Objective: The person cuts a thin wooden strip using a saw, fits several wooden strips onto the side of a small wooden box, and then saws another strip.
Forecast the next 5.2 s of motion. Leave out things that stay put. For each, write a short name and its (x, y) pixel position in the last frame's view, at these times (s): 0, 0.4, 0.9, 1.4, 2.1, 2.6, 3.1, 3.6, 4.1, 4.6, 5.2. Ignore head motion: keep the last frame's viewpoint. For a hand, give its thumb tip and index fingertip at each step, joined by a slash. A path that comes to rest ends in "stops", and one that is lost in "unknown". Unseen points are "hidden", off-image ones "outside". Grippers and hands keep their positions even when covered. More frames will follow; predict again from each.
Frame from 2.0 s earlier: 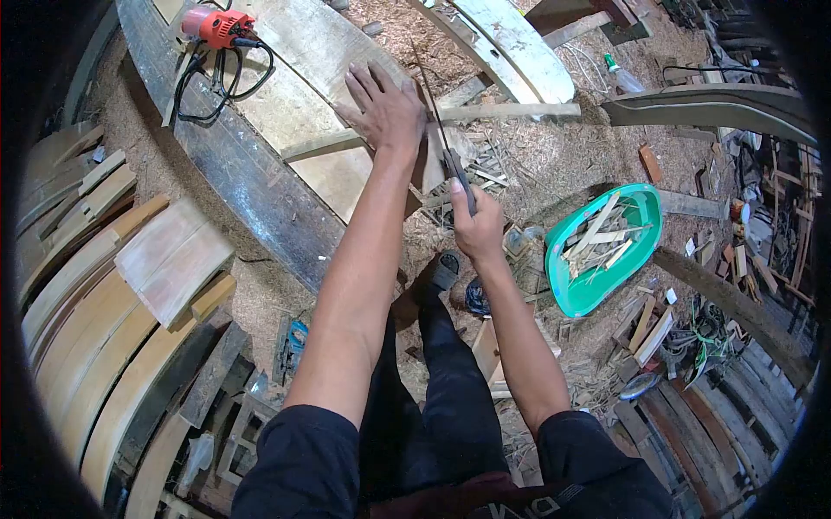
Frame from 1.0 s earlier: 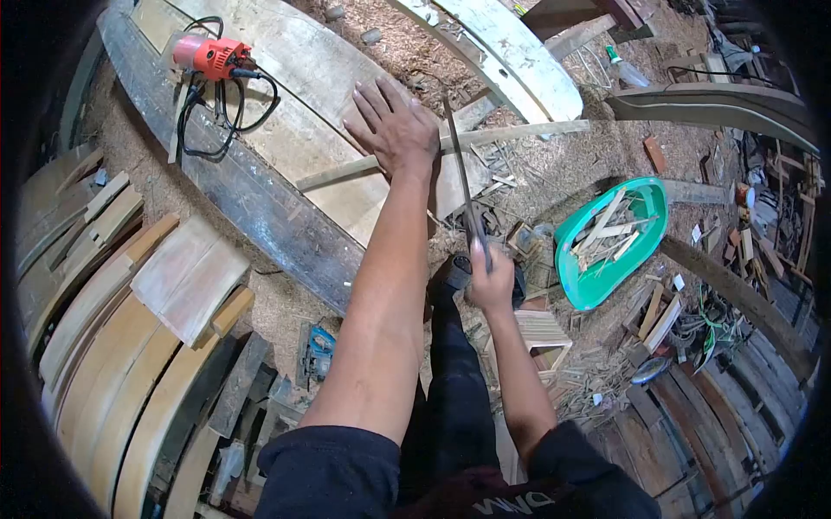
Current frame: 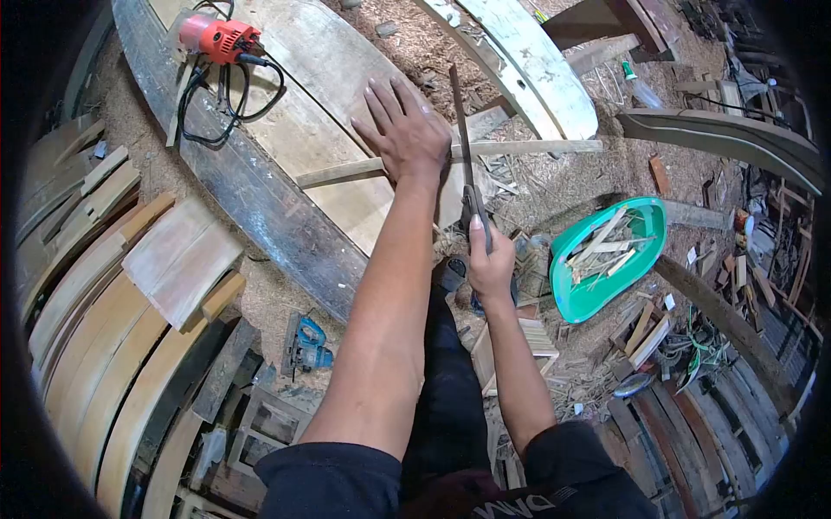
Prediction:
hand saw with dark handle: (467, 166) (485, 205) (527, 231) (523, 254) (486, 208) (491, 199) (489, 193) (500, 213) (484, 161) (493, 201) (485, 164)
long thin wooden strip: (448, 153) (450, 152) (455, 157) (445, 167) (455, 158) (464, 153) stops
left hand: (425, 110)/(391, 80) (426, 110)/(392, 79) (452, 176)/(450, 154) (453, 173)/(452, 157) (432, 125)/(397, 103) (455, 119)/(421, 95) (440, 108)/(397, 86) (430, 106)/(397, 81) (433, 113)/(399, 85) unknown
right hand: (474, 234)/(471, 250) (501, 267)/(495, 284) (499, 298)/(503, 305) (498, 321)/(501, 329) (494, 271)/(499, 282) (495, 264)/(500, 277) (499, 257)/(504, 270) (510, 275)/(507, 284) (498, 228)/(500, 243) (508, 272)/(507, 282) (499, 232)/(502, 245)

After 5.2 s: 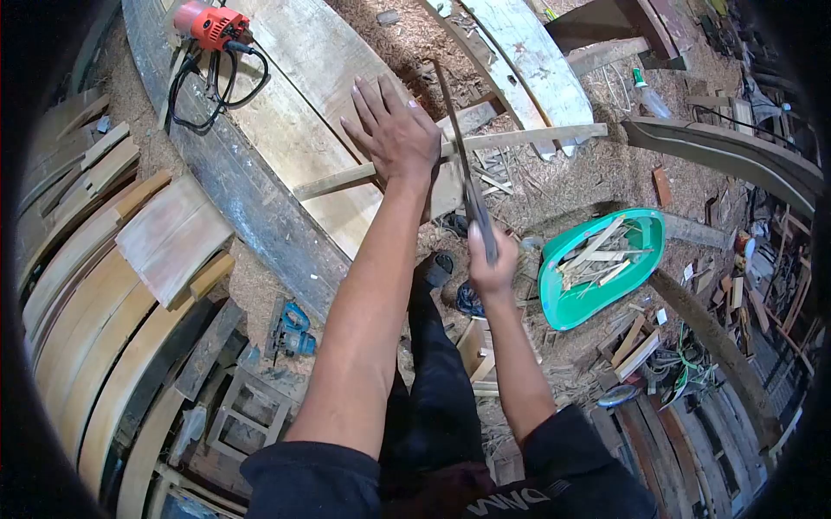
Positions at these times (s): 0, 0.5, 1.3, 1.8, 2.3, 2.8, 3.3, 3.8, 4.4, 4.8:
hand saw with dark handle: (464, 162) (476, 232) (466, 168) (477, 226) (447, 175) (474, 206) (477, 188) (465, 162) (470, 181) (462, 178)
right hand: (473, 235)/(476, 250) (483, 301)/(479, 303) (474, 231)/(477, 252) (484, 283)/(481, 289) (457, 251)/(464, 272) (480, 272)/(482, 290) (486, 264)/(487, 283) (468, 230)/(475, 249) (473, 248)/(472, 260) (469, 247)/(471, 258)

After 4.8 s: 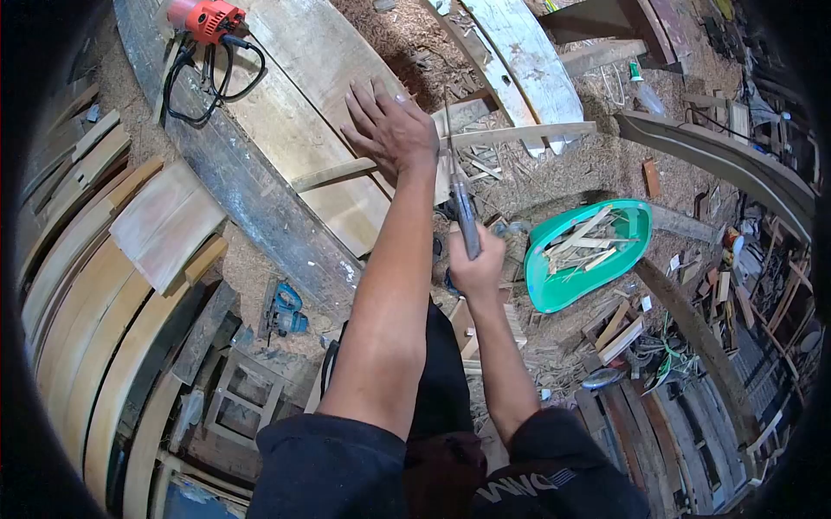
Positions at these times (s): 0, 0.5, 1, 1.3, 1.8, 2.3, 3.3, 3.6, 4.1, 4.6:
hand saw with dark handle: (454, 175) (467, 218) (460, 185) (470, 218) (457, 166) (467, 225) (462, 181) (456, 159) (468, 224) (458, 163)
right hand: (459, 240)/(461, 250) (470, 290)/(471, 302) (465, 250)/(465, 261) (471, 293)/(469, 298) (462, 237)/(465, 251) (470, 297)/(466, 296) (466, 256)/(466, 262) (463, 228)/(465, 246) (472, 284)/(473, 296) (464, 227)/(468, 247)

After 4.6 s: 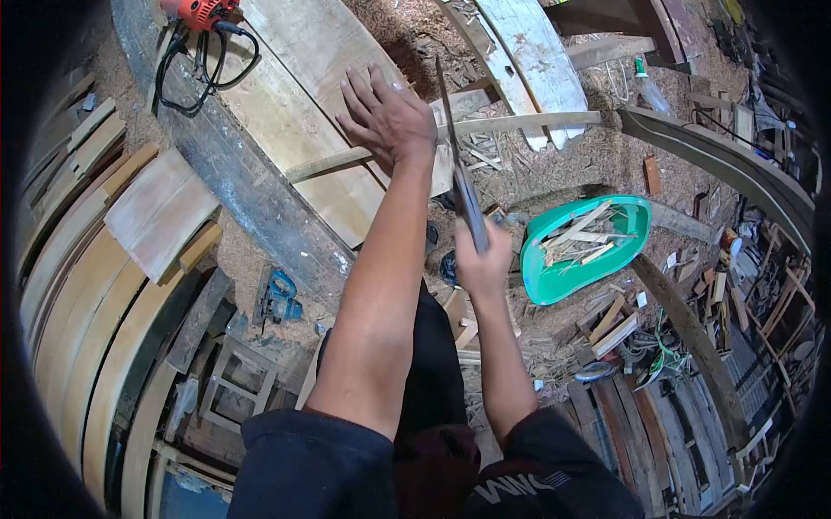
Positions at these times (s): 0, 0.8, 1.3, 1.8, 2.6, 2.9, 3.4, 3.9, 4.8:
hand saw with dark handle: (456, 156) (458, 163) (473, 218) (478, 211) (460, 163) (471, 188) (430, 204) (458, 155) (470, 203)
right hand: (461, 223)/(464, 243) (466, 233)/(470, 250) (480, 296)/(477, 306) (473, 268)/(482, 284) (469, 231)/(475, 248) (483, 270)/(484, 278) (440, 291)/(445, 293) (464, 222)/(469, 238) (477, 265)/(480, 278)

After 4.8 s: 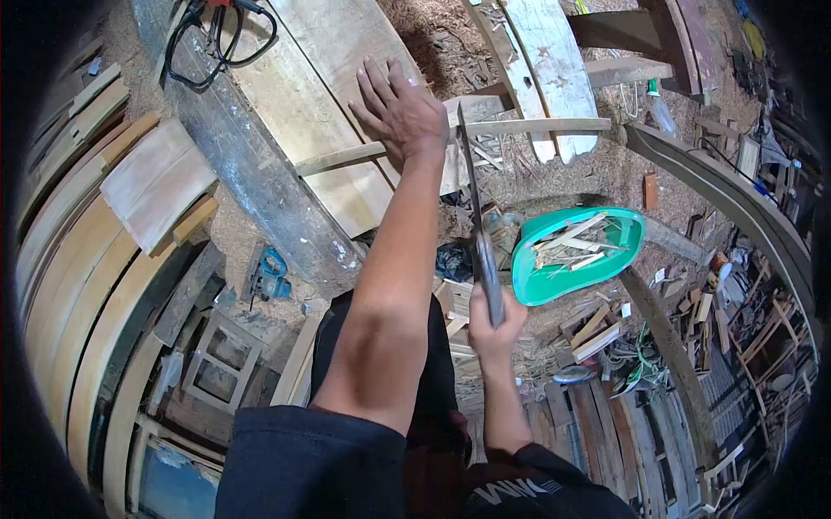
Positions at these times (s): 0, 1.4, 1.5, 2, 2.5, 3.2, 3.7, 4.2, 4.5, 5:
hand saw with dark handle: (475, 210) (477, 214) (480, 184) (472, 182) (479, 200) (478, 206) (463, 140) (474, 192) (476, 181) (503, 212)
right hand: (476, 271)/(477, 283) (477, 287)/(479, 304) (480, 251)/(478, 265) (472, 252)/(472, 262) (478, 274)/(478, 284) (477, 278)/(478, 286) (472, 222)/(473, 237) (475, 259)/(476, 271) (479, 252)/(479, 261) (492, 286)/(487, 295)

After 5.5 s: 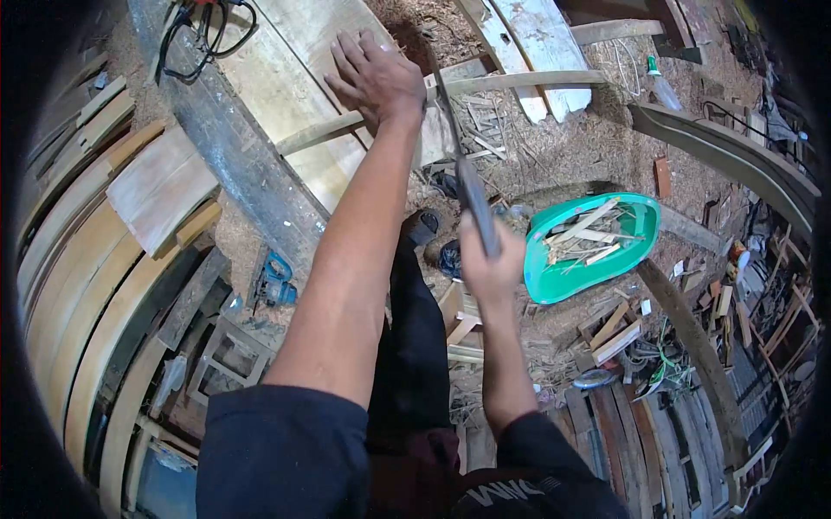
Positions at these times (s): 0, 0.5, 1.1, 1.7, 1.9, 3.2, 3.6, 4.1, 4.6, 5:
hand saw with dark handle: (458, 149) (478, 157) (606, 264) hidden hidden hidden hidden hidden hidden outside
long thin wooden strip: (435, 92) (428, 79) (439, 92) hidden hidden hidden hidden hidden hidden (223, 413)
left hand: (391, 51)/(364, 30) (380, 43)/(358, 30) (439, 99)/(437, 83) unknown
right hand: (467, 220)/(469, 242) (500, 234)/(510, 253) (546, 353)/(541, 372) unknown

